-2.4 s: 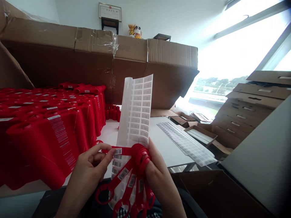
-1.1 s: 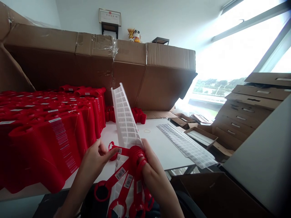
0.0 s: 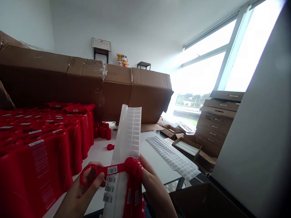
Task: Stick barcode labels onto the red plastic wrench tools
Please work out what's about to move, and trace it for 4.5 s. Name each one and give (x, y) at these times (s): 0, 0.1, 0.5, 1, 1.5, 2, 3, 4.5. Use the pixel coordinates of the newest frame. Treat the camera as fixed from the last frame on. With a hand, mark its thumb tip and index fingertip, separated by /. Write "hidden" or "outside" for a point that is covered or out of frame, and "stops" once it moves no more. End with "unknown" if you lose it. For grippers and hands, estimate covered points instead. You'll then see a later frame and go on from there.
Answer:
white barcode label sheet: (124, 159) (125, 157) (127, 159) (93, 155) (96, 163) (91, 165) (87, 164) (87, 164)
bunch of red plastic wrenches: (130, 182) (131, 182) (136, 182) (156, 164) (151, 168) (146, 173) (134, 191) (128, 187)
left hand: (102, 168)/(101, 167) (101, 168)/(99, 168) (117, 181)/(113, 171) (78, 165)/(77, 158) (79, 163)/(79, 156) (83, 168)/(77, 162) (136, 199)/(140, 194) unknown
right hand: (131, 159)/(126, 150) (131, 159)/(126, 150) (137, 154)/(132, 148) (160, 151)/(159, 146) (155, 149)/(152, 145) (147, 151)/(146, 147) (130, 162)/(126, 165) (128, 162)/(130, 159)

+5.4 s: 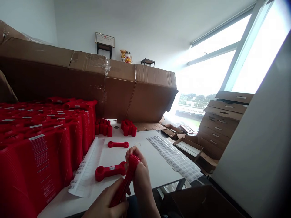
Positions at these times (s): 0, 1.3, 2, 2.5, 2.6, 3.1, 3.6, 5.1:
bunch of red plastic wrenches: (126, 182) (122, 202) (115, 164) (111, 164) (111, 165) (111, 165) (113, 165) (113, 165)
left hand: (130, 201)/(133, 193) (124, 194)/(119, 207) (95, 162)/(90, 156) (90, 160)/(88, 159) (90, 161)/(89, 159) (95, 166)/(97, 162) stops
right hand: (129, 162)/(130, 156) (130, 209)/(117, 187) (121, 167)/(116, 166) (118, 165)/(114, 165) (117, 166)/(114, 165) (121, 174)/(115, 164) (118, 146)/(118, 143) (117, 151)/(118, 150)

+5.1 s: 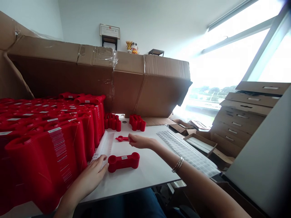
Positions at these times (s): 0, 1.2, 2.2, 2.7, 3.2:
left hand: (109, 161)/(109, 158) (121, 159)/(124, 162) unknown
right hand: (128, 146)/(128, 145) (126, 162)/(124, 159) (132, 140)/(132, 138) stops

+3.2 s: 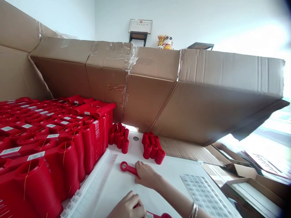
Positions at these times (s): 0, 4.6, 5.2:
white barcode label sheet: (93, 188) outside outside
small stack of red plastic wrenches: (132, 170) outside outside
right hand: (135, 178)/(135, 171) outside outside

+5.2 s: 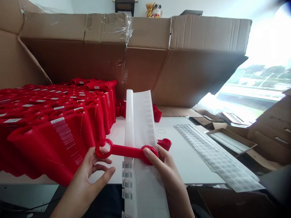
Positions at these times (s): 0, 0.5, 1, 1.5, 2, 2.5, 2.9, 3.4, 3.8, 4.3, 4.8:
white barcode label sheet: (141, 159) (145, 153) (137, 152) (138, 144) (133, 168) (132, 172) (135, 177) (136, 175) (142, 172) (141, 175) (142, 173)
small stack of red plastic wrenches: (127, 151) (125, 161) (123, 158) (124, 146) (121, 166) (119, 167) (122, 170) (124, 170) (125, 168) (123, 174) (127, 172)
barcode sticker: hidden (122, 174) (119, 178) (119, 172) (119, 167) (115, 168) (117, 169) (120, 168) (123, 168) (121, 174) (129, 173)
barcode sticker: hidden hidden hidden (115, 181) (108, 208) (101, 215) (103, 215) (110, 205) (107, 171) (104, 138) (117, 150)
left hand: (112, 163)/(107, 152) (122, 169)/(119, 172) (118, 173)/(115, 182) unknown
right hand: (140, 146)/(137, 148) (138, 163)/(142, 170) (133, 165)/(136, 170) (133, 146)/(136, 157) (131, 157)/(131, 163) (131, 160)/(131, 166) (135, 163)/(136, 173) (136, 167)/(137, 174) (142, 167)/(142, 174) (141, 170)/(139, 173) (147, 171)/(140, 166)

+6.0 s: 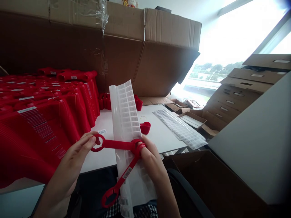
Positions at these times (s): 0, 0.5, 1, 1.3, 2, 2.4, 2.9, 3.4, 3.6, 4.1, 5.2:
white barcode label sheet: (129, 147) (127, 144) (125, 142) (125, 142) (124, 144) (125, 141) (127, 141) (134, 142) (133, 143) (134, 142) (122, 140)
small stack of red plastic wrenches: (122, 147) (120, 150) (120, 153) (120, 153) (121, 152) (121, 152) (120, 150) (122, 148) (122, 151) (123, 147) (117, 157)
barcode sticker: (127, 173) (124, 178) (120, 183) (119, 183) (119, 181) (118, 181) (120, 180) (136, 173) (137, 173) hidden hidden
barcode sticker: (102, 131) (108, 159) (113, 152) (113, 152) (116, 150) (113, 150) (115, 150) (125, 148) (128, 153) (139, 174) (123, 188)
left hand: (96, 134)/(98, 134) (107, 154)/(98, 148) (112, 148)/(105, 148) (112, 144)/(106, 146) (113, 144)/(100, 139) (113, 141)/(100, 131) (106, 139)/(102, 135) (91, 141)/(104, 138) (96, 154)/(106, 139) (97, 139)/(102, 134) (106, 149)/(96, 150)
right hand: (137, 142)/(129, 143) (137, 146)/(131, 148) (135, 151)/(133, 152) (134, 151)/(134, 153) (135, 151)/(135, 153) (135, 150)/(133, 152) (136, 148)/(134, 150) (139, 140)/(134, 140) (137, 140)/(133, 140) (140, 140)/(134, 138) (130, 151)/(125, 150)

